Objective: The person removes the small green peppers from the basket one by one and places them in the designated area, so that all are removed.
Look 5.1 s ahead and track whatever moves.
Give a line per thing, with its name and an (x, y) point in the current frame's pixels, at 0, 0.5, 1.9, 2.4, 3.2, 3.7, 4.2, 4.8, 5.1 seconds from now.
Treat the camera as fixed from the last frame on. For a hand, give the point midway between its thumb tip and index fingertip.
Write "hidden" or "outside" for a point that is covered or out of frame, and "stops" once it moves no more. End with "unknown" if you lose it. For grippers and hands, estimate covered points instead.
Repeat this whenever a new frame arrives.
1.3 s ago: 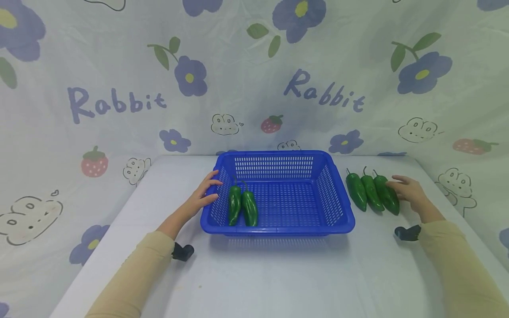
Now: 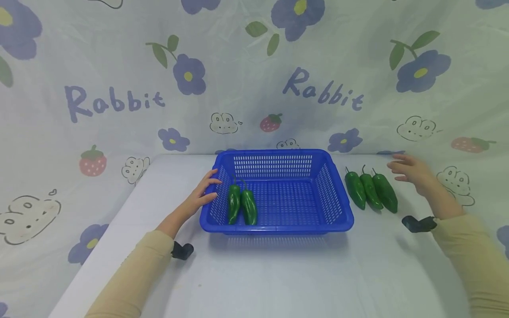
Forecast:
right hand: (385, 159) (377, 155) (333, 149) (312, 150) (284, 157) (268, 165) (255, 174) (245, 185) (242, 190)

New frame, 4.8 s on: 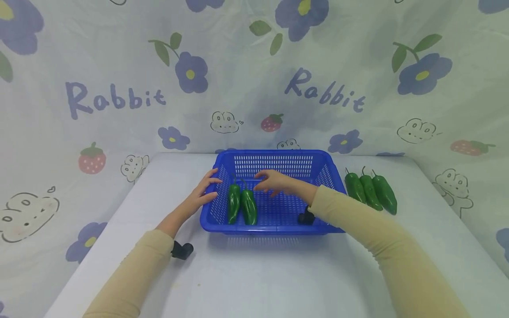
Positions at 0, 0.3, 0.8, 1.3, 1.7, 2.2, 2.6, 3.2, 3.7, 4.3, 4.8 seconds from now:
green pepper: (249, 207) (249, 207) (249, 207) (251, 208) (253, 207) (257, 199) (262, 189) (278, 175) (300, 176) (331, 186) (353, 196)
right hand: (245, 185) (243, 189) (238, 195) (235, 201) (236, 200) (240, 189) (247, 175) (266, 159) (289, 157) (321, 164) (344, 174)

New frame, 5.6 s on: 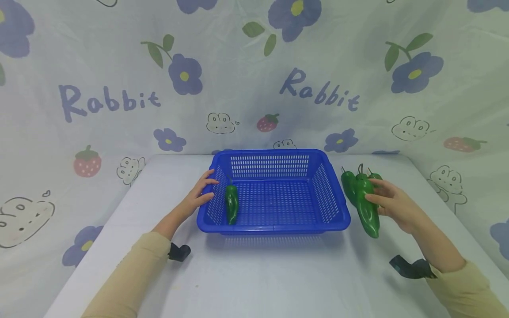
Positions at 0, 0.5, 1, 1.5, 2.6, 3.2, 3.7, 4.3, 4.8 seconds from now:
green pepper: (367, 206) (372, 214) (374, 220) (373, 222) (372, 226) stops
right hand: (362, 188) (369, 197) (371, 206) (369, 210) (368, 214) (370, 214) (374, 211) (375, 198) (365, 178)

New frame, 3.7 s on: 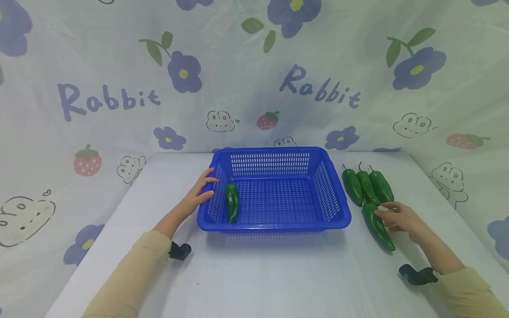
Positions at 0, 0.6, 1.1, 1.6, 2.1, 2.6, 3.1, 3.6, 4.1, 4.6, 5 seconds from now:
right hand: (375, 209) (376, 196) (366, 176) (352, 162) (327, 151) (302, 152) (279, 157) (262, 167) (245, 170) (232, 179) (226, 188)

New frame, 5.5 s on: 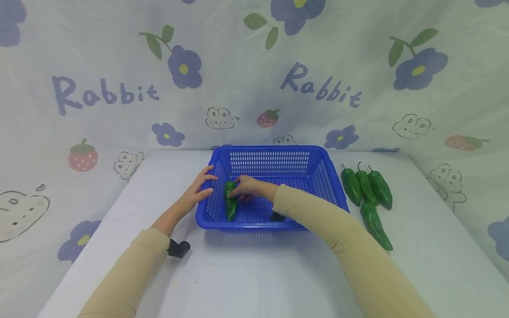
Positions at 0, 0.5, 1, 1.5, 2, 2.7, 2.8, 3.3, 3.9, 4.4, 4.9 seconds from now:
green pepper: (231, 201) (230, 202) (229, 202) (231, 198) (239, 190) (255, 177) (259, 175) (275, 171) (302, 176) (337, 182) (370, 194)
right hand: (223, 191) (220, 194) (219, 190) (219, 185) (229, 177) (247, 162) (249, 161) (267, 154) (297, 157) (333, 163) (367, 177)

